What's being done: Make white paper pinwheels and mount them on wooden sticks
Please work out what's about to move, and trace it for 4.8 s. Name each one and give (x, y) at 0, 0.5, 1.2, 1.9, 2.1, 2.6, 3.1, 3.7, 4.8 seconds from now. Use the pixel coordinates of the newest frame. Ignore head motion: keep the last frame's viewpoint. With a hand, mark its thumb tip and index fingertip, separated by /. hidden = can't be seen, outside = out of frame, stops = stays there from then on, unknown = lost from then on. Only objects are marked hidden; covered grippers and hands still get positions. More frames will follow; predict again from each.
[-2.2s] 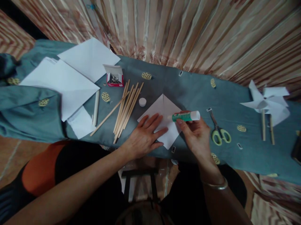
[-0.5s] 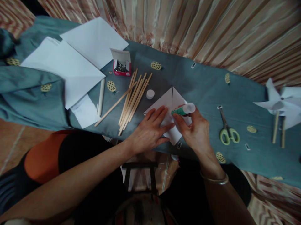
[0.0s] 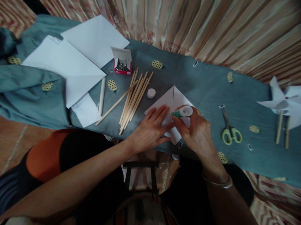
green and white glue stick: (182, 112) (185, 114) (189, 110) (186, 109) (184, 109) (213, 106) (204, 112) (196, 111) (189, 112)
white glue stick cap: (151, 93) (151, 93) (151, 93) (151, 93) (151, 93) (151, 93) (152, 93) (174, 101) (175, 107)
left hand: (171, 141)/(175, 123) (171, 141)/(175, 123) (170, 140)/(175, 124) (170, 140)/(176, 124) (170, 140)/(175, 124) (170, 134)/(174, 117) (149, 95)/(156, 90) (174, 108)/(172, 97) (173, 113)/(171, 102)
right hand: (175, 117)/(176, 112) (177, 118)/(180, 113) (181, 115)/(183, 110) (177, 113)/(180, 108) (175, 114)/(179, 110) (215, 105)/(211, 105) (209, 110)/(200, 107) (200, 113)/(198, 108) (193, 115)/(192, 111)

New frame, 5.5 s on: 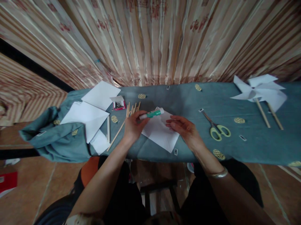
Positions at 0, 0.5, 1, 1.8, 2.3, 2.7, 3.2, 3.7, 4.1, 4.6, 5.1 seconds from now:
green and white glue stick: (153, 114) (147, 110) stops
left hand: (150, 119)/(148, 114) (146, 117)/(145, 111) (160, 146)/(162, 139) (161, 144)/(163, 140) (161, 141)/(162, 139) (161, 140)/(162, 135) (161, 137)/(163, 138) (162, 136)/(164, 138) (162, 135)/(163, 138) (161, 135)/(163, 137) (162, 138)/(162, 138)
right hand: (170, 124)/(171, 119) (177, 126)/(174, 123) (177, 132)/(170, 131) (177, 135)/(170, 133) (170, 138)/(168, 139) (169, 136)/(168, 139) (172, 134)/(166, 133) (173, 136)/(164, 132) (172, 137)/(162, 131) (170, 137)/(161, 130) (166, 137)/(160, 129)

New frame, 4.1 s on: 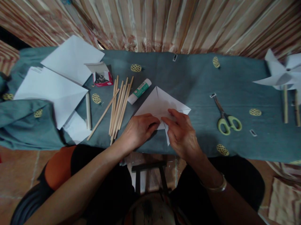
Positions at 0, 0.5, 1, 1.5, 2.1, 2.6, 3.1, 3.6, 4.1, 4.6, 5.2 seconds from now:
white paper square with diagonal slits: (161, 113) (161, 113) (160, 114) (161, 115) (169, 121) (178, 122) (179, 120) stops
left hand: (158, 124)/(159, 127) (157, 125)/(159, 127) (158, 128)/(157, 128) (158, 130)/(158, 128) (158, 130)/(159, 129) (173, 145)/(175, 135) (170, 140)/(170, 138) (170, 141)/(169, 138) (170, 142)/(182, 135) (173, 142)/(178, 136) (173, 142)/(178, 135)
right hand: (171, 127)/(159, 119) (169, 126)/(158, 118) (163, 127)/(157, 117) (179, 116)/(177, 100) (190, 118)/(189, 112) (197, 126)/(200, 118) (201, 135)/(191, 127) (191, 141)/(187, 136) (185, 130)/(182, 126) (185, 129)/(181, 128) (183, 130)/(178, 126)

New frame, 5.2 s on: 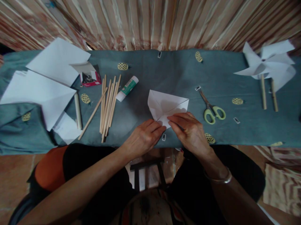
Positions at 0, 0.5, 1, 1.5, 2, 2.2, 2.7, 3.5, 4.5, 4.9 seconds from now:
left hand: (162, 134)/(166, 128) (162, 134)/(166, 129) (162, 134)/(165, 130) (162, 134)/(165, 130) (163, 134)/(166, 129) (162, 134)/(166, 129) (148, 120)/(153, 118) (164, 135)/(163, 131) (163, 139)/(169, 134) (163, 138)/(168, 132)
right hand: (171, 122)/(167, 120) (170, 123)/(166, 120) (169, 122)/(164, 118) (167, 123)/(160, 115) (173, 119)/(164, 110) (180, 107)/(178, 93) (182, 108)/(181, 100) (185, 116)/(186, 108) (173, 124)/(172, 125) (172, 123)/(172, 125)

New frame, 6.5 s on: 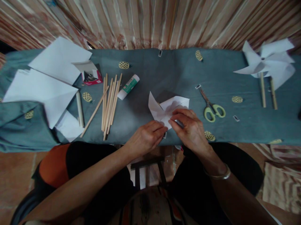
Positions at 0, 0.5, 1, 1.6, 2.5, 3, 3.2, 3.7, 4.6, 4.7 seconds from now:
left hand: (164, 135)/(169, 131) (164, 135)/(169, 131) (164, 135)/(168, 131) (164, 135)/(168, 131) (165, 134)/(167, 130) (153, 120)/(156, 118) (150, 115)/(157, 112) (166, 136)/(167, 132) (162, 134)/(163, 130) (162, 134)/(163, 131)
right hand: (171, 120)/(169, 121) (171, 122)/(164, 117) (171, 122)/(165, 117) (172, 124)/(162, 116) (184, 113)/(175, 102) (186, 108)/(186, 99) (183, 115)/(184, 107) (187, 115)/(186, 108) (185, 128)/(171, 127) (185, 127)/(172, 127)

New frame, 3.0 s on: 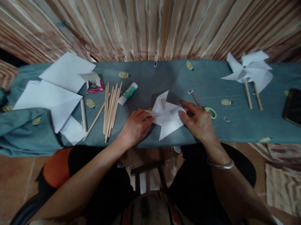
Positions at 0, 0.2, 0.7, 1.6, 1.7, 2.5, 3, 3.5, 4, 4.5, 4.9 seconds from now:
left hand: (151, 122)/(154, 121) (148, 118)/(154, 115) (163, 138)/(164, 134) (159, 135)/(161, 132) (160, 135)/(161, 132) (159, 134)/(160, 132) (157, 134)/(166, 127) (157, 135)/(163, 130) stops
right hand: (180, 111)/(181, 103) (178, 117)/(179, 110) (181, 117)/(181, 111) (180, 129)/(168, 129) (180, 128)/(168, 129) (170, 128)/(168, 129) (169, 126)/(166, 126) (167, 126)/(164, 124) (168, 127)/(162, 124) (166, 128)/(161, 125) (165, 128)/(159, 126)

